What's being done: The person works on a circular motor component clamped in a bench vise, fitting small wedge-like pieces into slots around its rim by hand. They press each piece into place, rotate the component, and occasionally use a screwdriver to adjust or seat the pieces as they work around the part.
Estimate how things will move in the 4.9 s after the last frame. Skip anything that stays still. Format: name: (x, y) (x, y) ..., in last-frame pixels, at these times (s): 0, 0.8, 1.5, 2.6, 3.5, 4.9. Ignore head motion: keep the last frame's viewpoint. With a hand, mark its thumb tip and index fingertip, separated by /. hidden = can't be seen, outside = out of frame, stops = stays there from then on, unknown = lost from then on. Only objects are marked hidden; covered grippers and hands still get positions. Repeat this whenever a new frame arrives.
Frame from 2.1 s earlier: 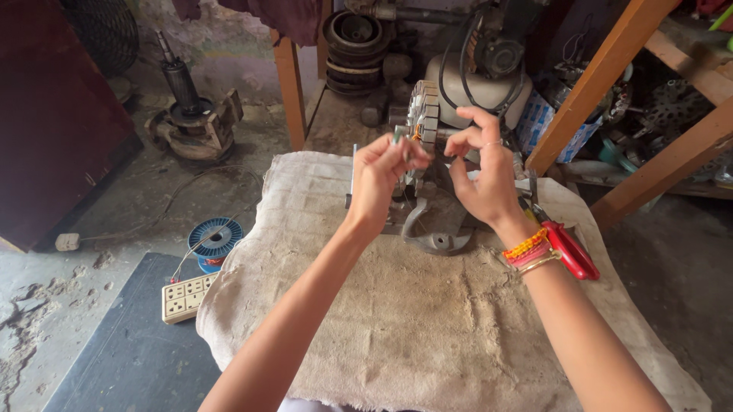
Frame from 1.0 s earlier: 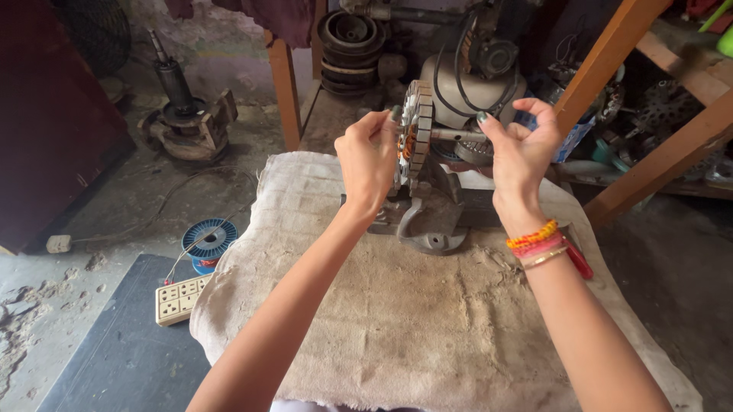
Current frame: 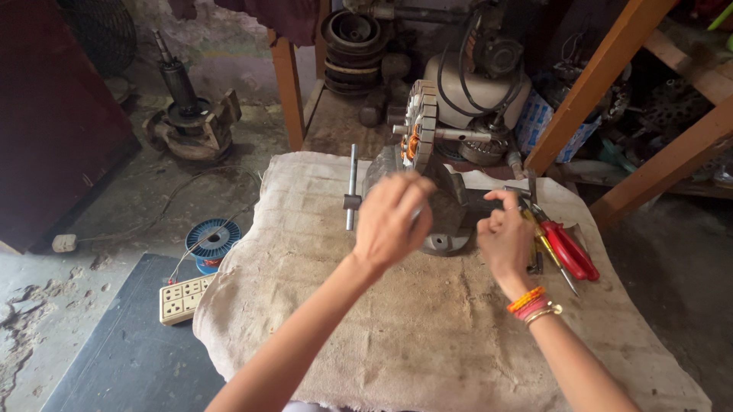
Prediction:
thin copper wire: (460, 200) (421, 233) (419, 231) (424, 230) (422, 200) (438, 167)
left hand: (422, 199)/(429, 185) (412, 244)/(419, 231) (407, 252)/(410, 247) (404, 254)/(415, 243) (404, 258)/(416, 247) (422, 174)/(434, 162)
right hand: (487, 221)/(489, 200) (431, 241)/(442, 211) (424, 224)/(435, 199) (440, 225)/(448, 192) (437, 163)/(435, 145) (439, 177)/(421, 149)

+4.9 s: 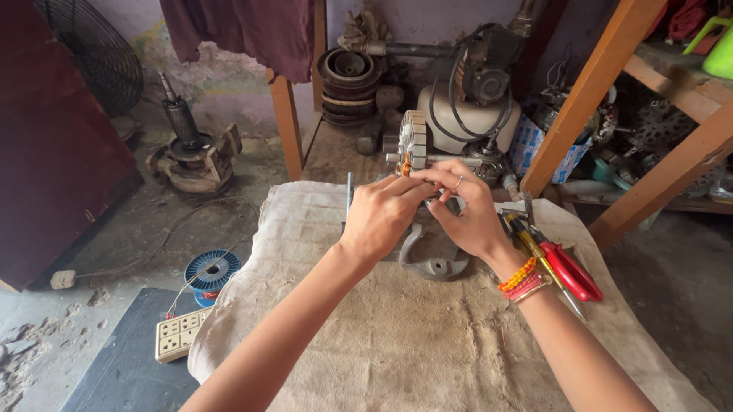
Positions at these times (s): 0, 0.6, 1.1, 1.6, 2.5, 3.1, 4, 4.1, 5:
thin copper wire: (433, 192) (420, 177) (369, 205) (390, 264) (442, 148) (461, 189) (446, 191) (444, 194) (397, 169)
left hand: (418, 199)/(429, 187) (391, 173)/(394, 163) (376, 168)/(382, 169) (358, 161)/(360, 163) (401, 147)/(391, 152) (392, 164)/(388, 146) (437, 245)/(455, 228) (436, 242)/(454, 232) (365, 154)/(370, 158)
right hand: (435, 202)/(416, 175) (455, 187)/(441, 177) (447, 186)/(438, 170) (447, 184)/(447, 157) (467, 151)/(476, 141) (498, 211)/(493, 196) (477, 181)/(456, 150) (465, 197)/(423, 170) (457, 194)/(450, 138)

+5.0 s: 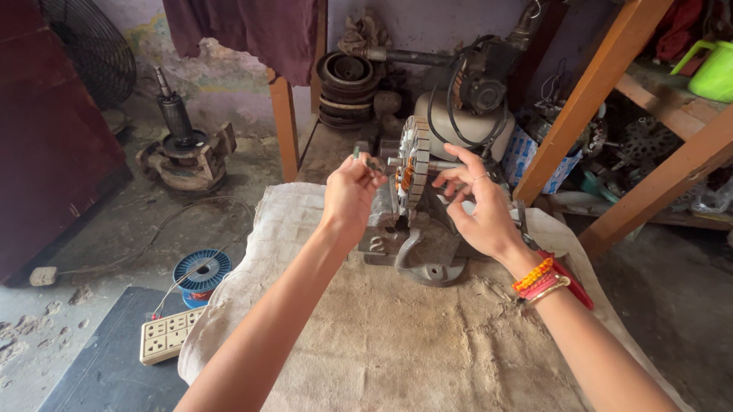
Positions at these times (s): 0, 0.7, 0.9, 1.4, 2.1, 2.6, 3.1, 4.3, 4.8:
thin copper wire: (395, 174) (377, 172) (374, 170) (415, 151) (448, 168) (469, 208) (436, 186) (428, 174) (429, 170)
left hand: (363, 158)/(368, 162) (363, 154)/(371, 156) (367, 157)/(374, 158) (386, 172)/(392, 144) (387, 189)/(401, 152) (434, 207)/(456, 189) (446, 221)/(448, 218) (385, 157)/(398, 168) (378, 154)/(390, 167)
right hand: (453, 200)/(449, 145) (387, 193)/(404, 134) (383, 181)/(403, 127) (437, 146)/(451, 121) (482, 174)/(483, 154) (504, 223)/(507, 191) (473, 207)/(463, 144) (455, 186)/(462, 138) (454, 175)/(461, 134)

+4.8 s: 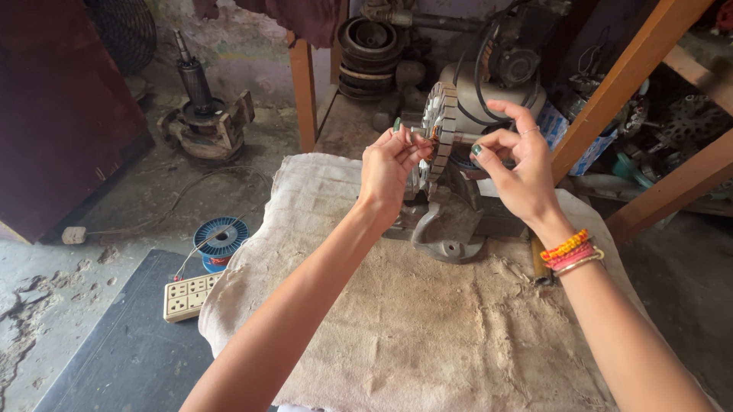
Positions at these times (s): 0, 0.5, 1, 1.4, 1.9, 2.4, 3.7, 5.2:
thin copper wire: (451, 144) (413, 133) (410, 161) (433, 131) (457, 122) (483, 174) (455, 198) (440, 154)
left hand: (399, 126)/(411, 140) (368, 118)/(400, 128) (408, 140)/(402, 137) (412, 137)/(403, 124) (420, 130)/(413, 117) (414, 138)/(412, 114) (455, 261)/(459, 257) (418, 138)/(416, 129)
right hand: (478, 151)/(489, 107) (493, 148)/(499, 117) (409, 161)/(425, 118) (453, 131)/(464, 108) (488, 115)/(498, 99) (531, 187)/(532, 162) (457, 176)/(468, 142) (479, 172)/(485, 112)

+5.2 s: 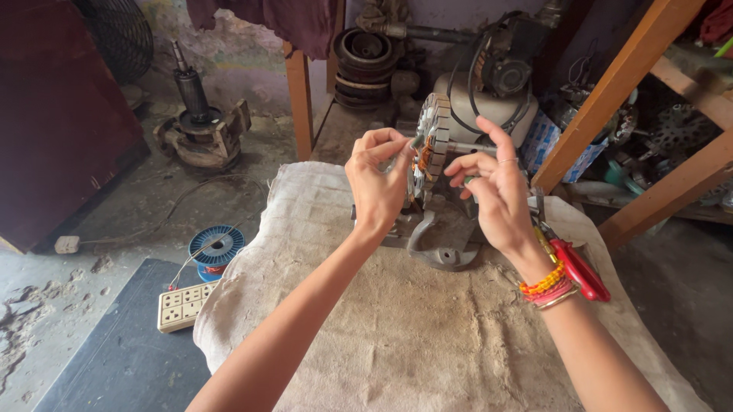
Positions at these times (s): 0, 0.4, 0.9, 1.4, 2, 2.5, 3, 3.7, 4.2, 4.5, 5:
thin copper wire: (435, 162) (439, 175) (429, 154) (412, 151) (511, 231) (473, 204) (449, 185) (450, 170) (391, 171) (379, 182) (406, 157)
left hand: (413, 147)/(412, 138) (437, 171)/(441, 163) (391, 141)/(400, 147) (396, 131)/(408, 136) (410, 130)/(410, 128) (407, 145)/(411, 128) (441, 226)/(449, 217) (399, 190)/(410, 189) (366, 175)/(375, 174) (358, 179)/(361, 174) (371, 153)/(368, 157)
right hand: (473, 180)/(478, 121) (449, 204)/(464, 129) (464, 181)/(479, 118) (447, 175)/(459, 131) (507, 126)/(533, 118) (516, 226)/(518, 208) (486, 245)/(496, 193) (472, 209)/(464, 142) (467, 198)/(479, 139) (393, 210)/(414, 162) (443, 155)/(465, 139)

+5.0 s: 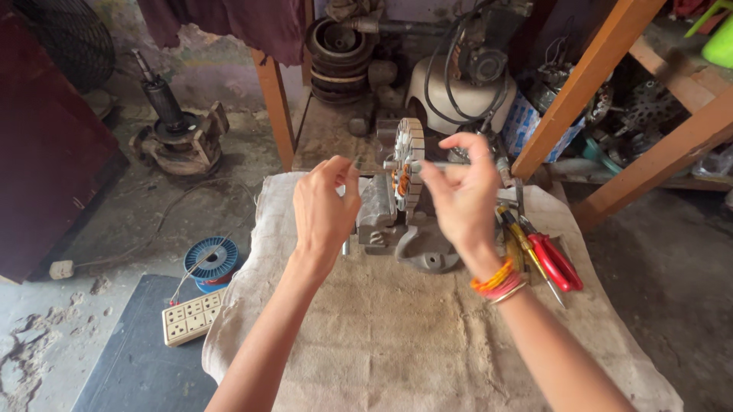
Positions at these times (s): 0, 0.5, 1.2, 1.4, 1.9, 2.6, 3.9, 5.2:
thin copper wire: (387, 168) (440, 165) (480, 231) (476, 238) (428, 207) (388, 178) (426, 154) (431, 198)
left hand: (352, 166)/(350, 169) (363, 172)/(361, 171) (448, 244)/(469, 211) (447, 242)/(454, 228) (423, 247)/(443, 238) (373, 169)/(381, 179) (382, 172)/(383, 164) (423, 242)/(439, 230)
right hand: (422, 165)/(443, 148) (478, 161)/(493, 150) (530, 264)/(532, 242) (515, 278)/(510, 242) (458, 215)/(413, 189) (455, 202)/(447, 149) (454, 148)/(463, 120) (465, 219)/(440, 170)

